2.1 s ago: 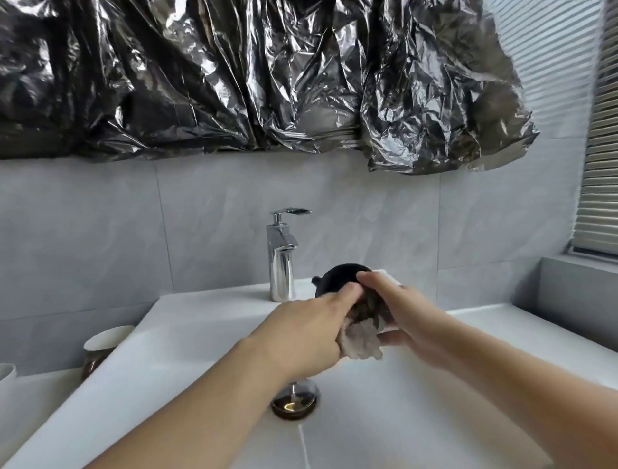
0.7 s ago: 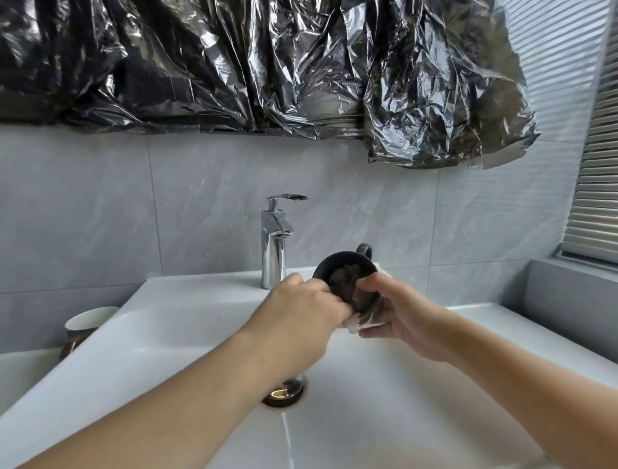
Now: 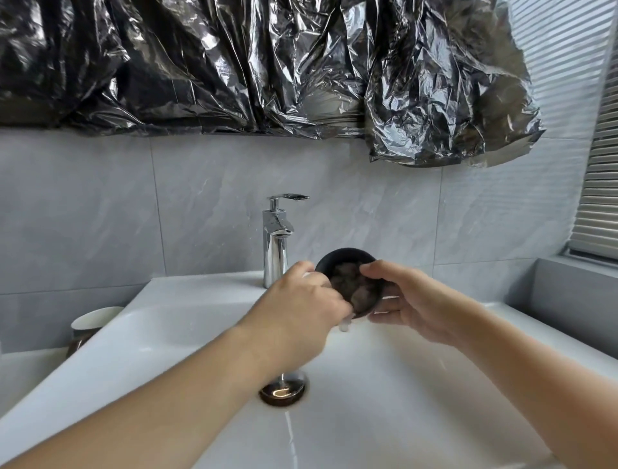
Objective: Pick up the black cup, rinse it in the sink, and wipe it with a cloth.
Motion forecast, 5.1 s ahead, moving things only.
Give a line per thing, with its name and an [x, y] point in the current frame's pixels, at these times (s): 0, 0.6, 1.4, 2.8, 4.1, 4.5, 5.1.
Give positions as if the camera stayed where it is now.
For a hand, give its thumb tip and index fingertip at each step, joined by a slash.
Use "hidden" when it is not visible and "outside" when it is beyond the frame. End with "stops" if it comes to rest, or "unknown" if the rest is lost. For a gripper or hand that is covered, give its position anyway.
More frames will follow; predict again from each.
black mug: [350, 281] [344, 274] [350, 277] [350, 301] [371, 296] [358, 302] [348, 291]
gray cloth: [351, 287] [348, 283] [358, 287] [354, 310] [286, 330] [311, 343] [307, 345]
left hand: [320, 328]/[335, 336] [352, 304]/[344, 323] [355, 318]/[357, 330] [363, 323]/[366, 332] [285, 262]/[304, 253] [309, 282]/[321, 275] [310, 267]/[296, 251]
right hand: [359, 277]/[356, 286] [349, 264]/[344, 283] [351, 266]/[342, 288] [345, 278]/[339, 295] [373, 263]/[360, 288] [365, 256]/[343, 285] [343, 320]/[348, 247]

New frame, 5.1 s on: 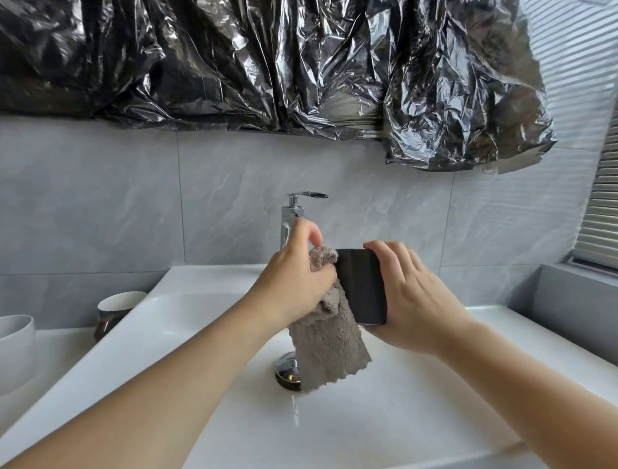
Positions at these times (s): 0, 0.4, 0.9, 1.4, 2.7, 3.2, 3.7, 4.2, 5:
black mug: [364, 286] [369, 297] [368, 287] [376, 278] [385, 284] [374, 283] [382, 284] [381, 297] [388, 298]
gray cloth: [326, 334] [322, 334] [349, 328] [343, 286] [347, 310] [329, 318] [341, 324] [339, 340] [354, 324]
left hand: [331, 262]/[319, 247] [339, 275]/[333, 257] [345, 268]/[335, 263] [344, 264]/[341, 251] [366, 279]/[367, 257] [342, 263]/[337, 246] [351, 264]/[370, 251] [356, 273]/[355, 262] [346, 284]/[380, 260]
right hand: [358, 313]/[367, 245] [371, 319]/[366, 256] [374, 305]/[375, 249] [376, 303]/[383, 245] [357, 325]/[376, 241] [361, 340]/[370, 249] [358, 332]/[371, 250] [359, 344]/[357, 254] [362, 331]/[366, 255]

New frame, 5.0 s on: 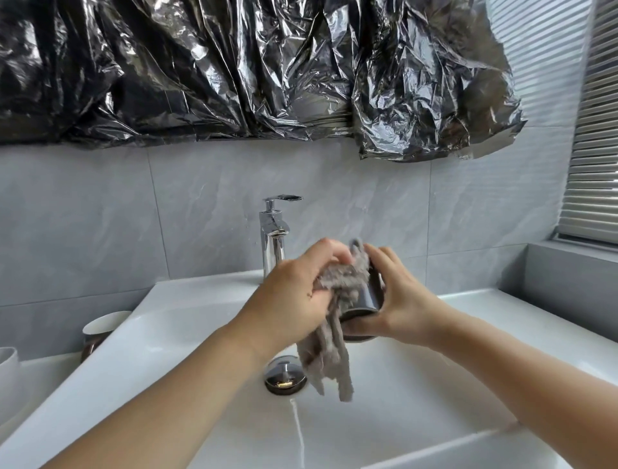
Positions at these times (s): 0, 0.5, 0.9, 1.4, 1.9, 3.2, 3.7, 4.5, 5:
black mug: [364, 295] [361, 299] [350, 282] [366, 276] [359, 294] [364, 278] [371, 275] [349, 278] [363, 278]
gray cloth: [330, 324] [330, 337] [318, 322] [328, 329] [320, 346] [325, 330] [341, 343] [314, 343] [316, 338]
left hand: [320, 285]/[350, 257] [326, 284]/[335, 274] [307, 267]/[306, 249] [335, 290]/[355, 282] [339, 283]/[342, 279] [335, 275]/[344, 273] [348, 283]/[369, 280] [316, 261]/[310, 267] [337, 273]/[334, 262]
right hand: [339, 330]/[340, 253] [337, 342]/[336, 255] [341, 340]/[338, 261] [342, 328]/[354, 252] [336, 343]/[336, 266] [344, 303]/[356, 258] [349, 303]/[358, 257] [335, 333]/[347, 244] [346, 319]/[352, 245]

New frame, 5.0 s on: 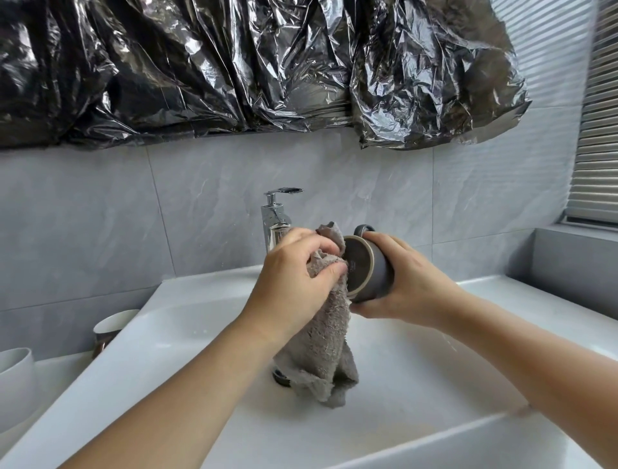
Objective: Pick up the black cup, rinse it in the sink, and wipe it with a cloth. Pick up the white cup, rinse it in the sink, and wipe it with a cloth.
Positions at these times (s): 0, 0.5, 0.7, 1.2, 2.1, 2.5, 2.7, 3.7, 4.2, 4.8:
black mug: [367, 268] [373, 267] [360, 274] [386, 211] outside outside outside outside outside outside
gray cloth: [322, 329] [342, 328] [327, 336] [335, 296] outside stops
left hand: [340, 264]/[337, 252] [346, 264]/[353, 256] [323, 262]/[329, 256] [356, 175]/[357, 172] outside outside outside outside outside [260, 360]/[270, 322]
right hand: [351, 310]/[355, 235] [347, 309]/[348, 239] [351, 315]/[347, 243] [363, 268]/[374, 167] unknown

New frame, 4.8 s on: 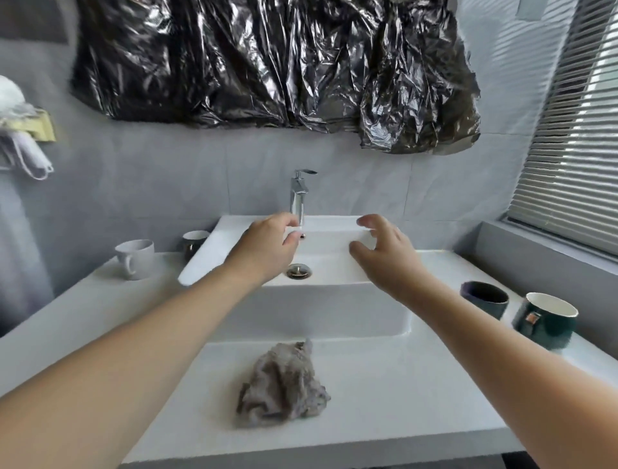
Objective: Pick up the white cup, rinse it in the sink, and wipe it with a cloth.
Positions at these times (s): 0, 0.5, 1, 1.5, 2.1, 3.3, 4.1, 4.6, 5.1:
white mug: [135, 259] [135, 259] [135, 259] [135, 255] [237, 205] [307, 232] [308, 224] [309, 221] [312, 226]
left hand: [295, 229]/[297, 224] [207, 190]/[212, 192] [90, 217]/[86, 217] [114, 248]/[113, 260] [217, 193]/[211, 201] [303, 189]/[297, 178] [286, 200]/[290, 214] [292, 211]/[290, 214] [295, 221]/[296, 229]
right hand: [355, 240]/[356, 217] [252, 202]/[251, 198] [144, 217]/[147, 227] [149, 250]/[140, 257] [244, 196]/[240, 212] [314, 222]/[316, 235] [314, 210]/[323, 227] [313, 205]/[305, 229] [311, 210]/[318, 229]

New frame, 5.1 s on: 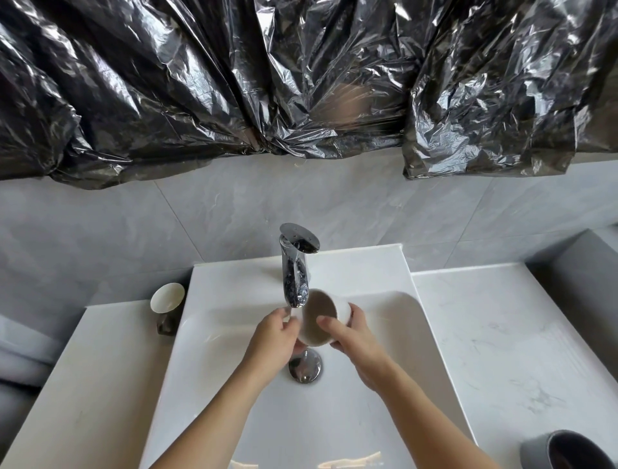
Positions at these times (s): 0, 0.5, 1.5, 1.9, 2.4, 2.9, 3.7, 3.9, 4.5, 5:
white mug: [322, 317] [320, 323] [312, 318] [310, 322] [317, 338] [317, 359] [301, 342] [299, 339] [297, 339] [302, 343]
left hand: [294, 317]/[298, 318] [293, 327]/[304, 341] [287, 322]/[296, 337] [286, 318]/[285, 337] [307, 329]/[297, 306] [307, 330]/[313, 351] [291, 313]/[306, 331] [292, 309]/[311, 340] [290, 308]/[304, 329] [290, 307]/[305, 320]
right hand: [318, 320]/[331, 312] [319, 317]/[329, 312] [322, 321]/[325, 310] [316, 326]/[318, 320] [315, 305]/[308, 334] [321, 323]/[333, 366] [295, 338]/[313, 322] [293, 348]/[314, 315] [302, 355]/[308, 325] [303, 356]/[315, 327]

